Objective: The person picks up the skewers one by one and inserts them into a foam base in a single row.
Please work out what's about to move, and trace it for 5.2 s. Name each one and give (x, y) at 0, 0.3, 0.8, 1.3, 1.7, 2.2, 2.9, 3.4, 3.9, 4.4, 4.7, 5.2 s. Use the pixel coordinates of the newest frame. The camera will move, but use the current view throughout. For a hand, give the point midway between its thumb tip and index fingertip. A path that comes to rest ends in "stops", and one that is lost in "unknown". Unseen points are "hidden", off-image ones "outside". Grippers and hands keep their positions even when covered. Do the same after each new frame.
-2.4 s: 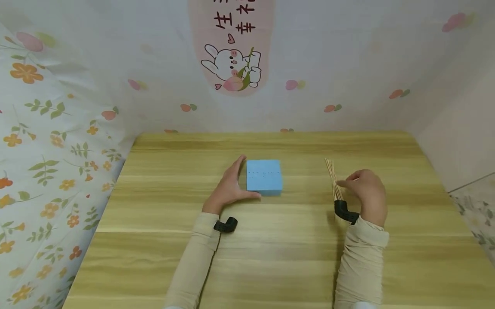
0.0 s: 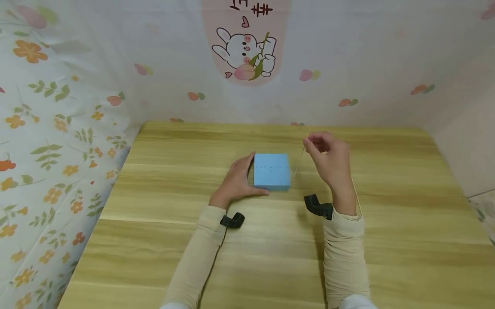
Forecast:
thin bamboo skewer: (304, 149) (265, 147) (261, 148) stops
thin bamboo skewer: hidden (352, 189) (352, 189) (352, 189) (352, 189) (352, 189) (354, 182) (340, 147) (276, 140) (267, 145) stops
right hand: (308, 140) (268, 143) (261, 149) (260, 149) (291, 154) (365, 183) (363, 188) (346, 146) (280, 138) (269, 144) stops

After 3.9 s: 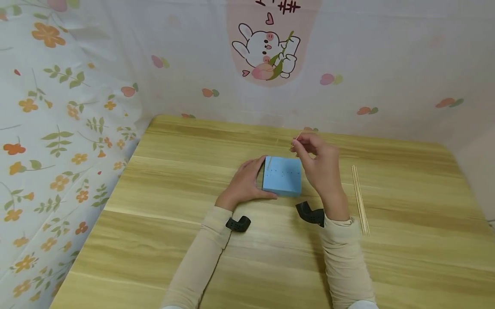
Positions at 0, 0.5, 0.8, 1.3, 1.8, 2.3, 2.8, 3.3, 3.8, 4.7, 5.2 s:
thin bamboo skewer: (295, 144) (284, 148) (282, 148) stops
thin bamboo skewer: hidden hidden hidden hidden hidden hidden hidden hidden (361, 195) (365, 165) (314, 142)
right hand: (297, 142) (284, 147) (283, 148) (281, 149) (278, 153) (280, 153) (338, 175) (370, 199) (367, 199) (369, 170) (316, 143)

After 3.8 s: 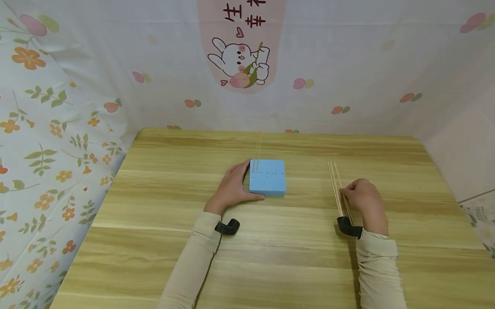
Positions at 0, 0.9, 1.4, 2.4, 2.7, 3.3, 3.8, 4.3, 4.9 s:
thin bamboo skewer: (342, 191) (341, 161) (290, 142) (267, 148) stops
right hand: (348, 194) (344, 165) (292, 143) (267, 152) (265, 153) (263, 158) (264, 158) (268, 157) (321, 173)

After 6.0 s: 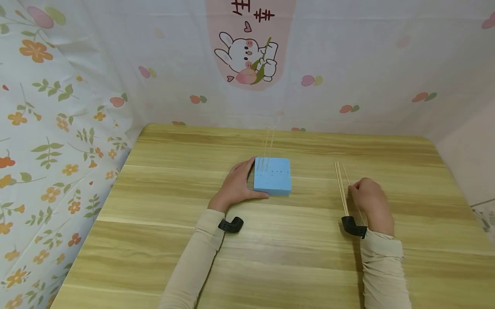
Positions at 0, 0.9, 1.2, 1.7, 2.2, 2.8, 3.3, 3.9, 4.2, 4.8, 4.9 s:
thin bamboo skewer: (353, 196) (331, 141) (306, 138) (280, 143) (277, 146) stops
right hand: (357, 193) (333, 144) (308, 137) (280, 146) (278, 149) (278, 152) (277, 154) (282, 154) (313, 166) (348, 190) (346, 192)

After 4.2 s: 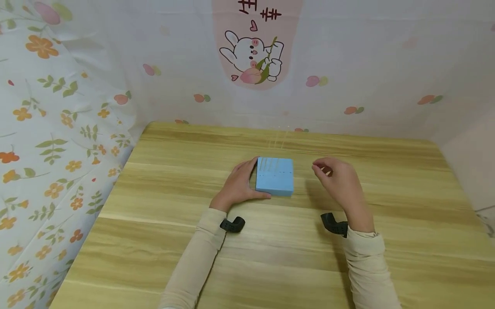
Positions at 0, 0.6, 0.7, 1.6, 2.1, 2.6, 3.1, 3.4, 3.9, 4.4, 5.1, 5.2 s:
thin bamboo skewer: hidden hidden hidden (347, 194) (331, 156) (309, 124) (293, 140) (289, 145) (287, 149) stops
right hand: (316, 167) (352, 192) (350, 193) (351, 195) (335, 165) (309, 137) (290, 148) (287, 151) (286, 156) (286, 158) (345, 186) (349, 189)

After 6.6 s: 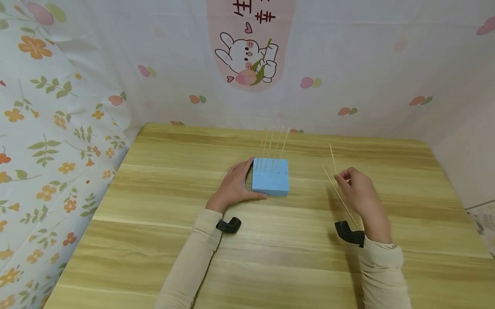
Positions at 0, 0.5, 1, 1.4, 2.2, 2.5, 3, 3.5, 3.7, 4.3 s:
thin bamboo skewer: (336, 172) (312, 142) (291, 146) (290, 147) (286, 152) stops
thin bamboo skewer: (340, 197) (340, 197) (340, 197) (340, 197) (340, 197) (340, 197) (340, 197) (340, 197) (336, 195) (321, 153)
right hand: (340, 178) (313, 143) (290, 149) (289, 151) (286, 155) (286, 155) (308, 170) (339, 193) (339, 193) (324, 155)

